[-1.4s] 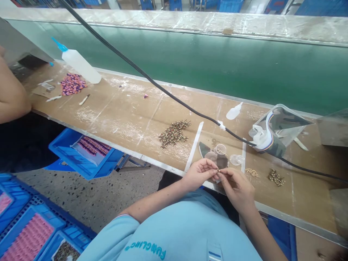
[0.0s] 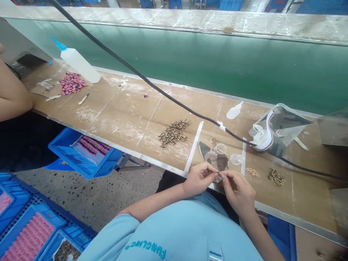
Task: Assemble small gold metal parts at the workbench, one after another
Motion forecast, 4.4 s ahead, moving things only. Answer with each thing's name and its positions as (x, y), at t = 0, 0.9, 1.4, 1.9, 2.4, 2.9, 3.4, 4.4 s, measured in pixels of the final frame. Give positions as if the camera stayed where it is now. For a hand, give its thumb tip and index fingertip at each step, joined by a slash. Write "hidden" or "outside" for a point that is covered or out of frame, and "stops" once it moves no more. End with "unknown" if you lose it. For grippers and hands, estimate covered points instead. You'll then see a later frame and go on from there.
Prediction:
small gold metal part: (219, 173) (219, 174) (225, 176) (276, 176) hidden hidden hidden hidden
left hand: (221, 174)/(217, 173) (222, 175)/(214, 171) (228, 177)/(219, 173) (222, 170)/(214, 168) (222, 172)/(214, 169) (184, 143)/(185, 143) (185, 136)/(188, 139) (192, 142)/(195, 141)
right hand: (224, 175)/(221, 175) (226, 179)/(219, 174) (231, 178)/(227, 177) (282, 178)/(278, 176) (246, 180)/(246, 178) (235, 176)/(237, 176) (237, 174)/(237, 174) (228, 151)/(231, 154)

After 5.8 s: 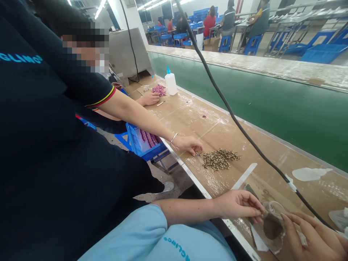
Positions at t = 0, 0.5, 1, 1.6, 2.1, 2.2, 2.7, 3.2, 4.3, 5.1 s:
thin wooden glue stick: hidden hidden (278, 214) (277, 220) (275, 219) (275, 220) (277, 222) (282, 224) (281, 225) (277, 223)

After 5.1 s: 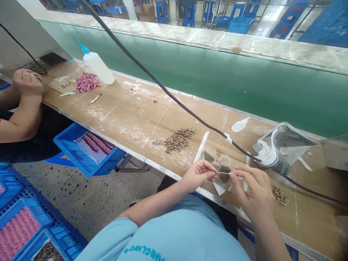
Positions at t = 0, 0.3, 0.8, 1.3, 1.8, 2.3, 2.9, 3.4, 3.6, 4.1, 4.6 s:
small gold metal part: (217, 172) (218, 172) (218, 173) (218, 174) (217, 175) (218, 175) (226, 182) (224, 180) (224, 180) stops
thin wooden glue stick: (224, 173) (227, 171) (233, 168) (233, 169) (228, 163) (228, 163) hidden hidden hidden hidden hidden
tiny gold ring: hidden hidden hidden hidden hidden (261, 191) (235, 185) (227, 181) (227, 181) (226, 183) (225, 183)
left hand: (218, 173)/(213, 171) (218, 173)/(213, 171) (218, 174)/(212, 171) (219, 175)/(214, 172) (218, 175)/(213, 172) (219, 176)/(213, 173) (228, 182)/(220, 179) (225, 180)/(219, 177) (225, 180)/(218, 177) (225, 181)/(220, 179) (227, 184)/(221, 181)
right hand: (233, 174)/(232, 176) (238, 173)/(237, 173) (243, 168)/(242, 169) (243, 174)/(240, 172) (267, 193)/(262, 196) (264, 192)/(260, 196) (240, 189)/(237, 189) (228, 185)/(226, 182) (229, 185)/(226, 183) (231, 186)/(227, 186) (228, 186)/(224, 186)

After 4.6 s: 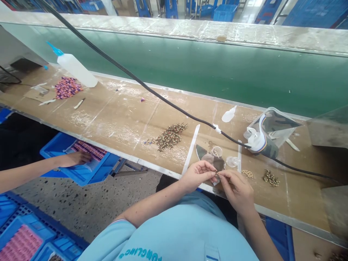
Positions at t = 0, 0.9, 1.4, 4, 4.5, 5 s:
left hand: (219, 174)/(214, 171) (218, 172)/(213, 171) (218, 172)/(213, 171) (151, 142)/(152, 142) (153, 141)/(154, 141) (153, 140)/(154, 139)

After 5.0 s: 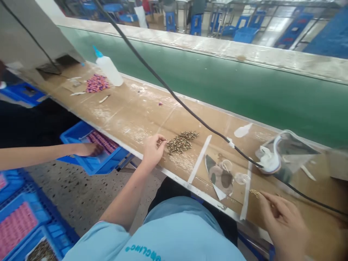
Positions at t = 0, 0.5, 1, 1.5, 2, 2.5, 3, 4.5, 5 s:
small gold metal part: (166, 141) (221, 173) stops
thin wooden glue stick: hidden hidden (231, 167) (228, 165) (232, 168) (229, 176) stops
left hand: (167, 142)/(168, 142) (220, 173)/(216, 171) (220, 174)/(216, 172) (219, 174)/(215, 172) (220, 176)/(216, 174) stops

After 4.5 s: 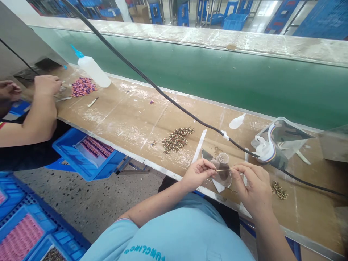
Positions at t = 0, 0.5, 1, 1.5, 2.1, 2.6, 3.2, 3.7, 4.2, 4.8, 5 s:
small gold metal part: (217, 170) (216, 169) (216, 171) (215, 171) (216, 171) (216, 171) (227, 183) (225, 184) stops
thin wooden glue stick: (224, 170) (224, 168) (227, 160) (224, 160) (224, 160) (224, 160) hidden hidden hidden hidden hidden
tiny gold ring: hidden hidden hidden hidden hidden (260, 186) (246, 192) (233, 189) (229, 187) (225, 185) (225, 185)
left hand: (218, 172)/(213, 169) (217, 171)/(213, 169) (217, 171)/(213, 169) (216, 171)/(213, 169) (215, 171)/(213, 169) (216, 172)/(213, 169) (228, 183)/(223, 181) (226, 185)/(221, 182) stops
right hand: (233, 170)/(232, 171) (235, 168)/(234, 169) (233, 163)/(231, 158) (270, 192)/(266, 195) (262, 189)/(259, 190) (263, 188)/(258, 189) (248, 191)/(245, 194) (233, 189)/(232, 192) (231, 188)/(228, 191) (247, 191)/(244, 190) (246, 192)/(242, 190)

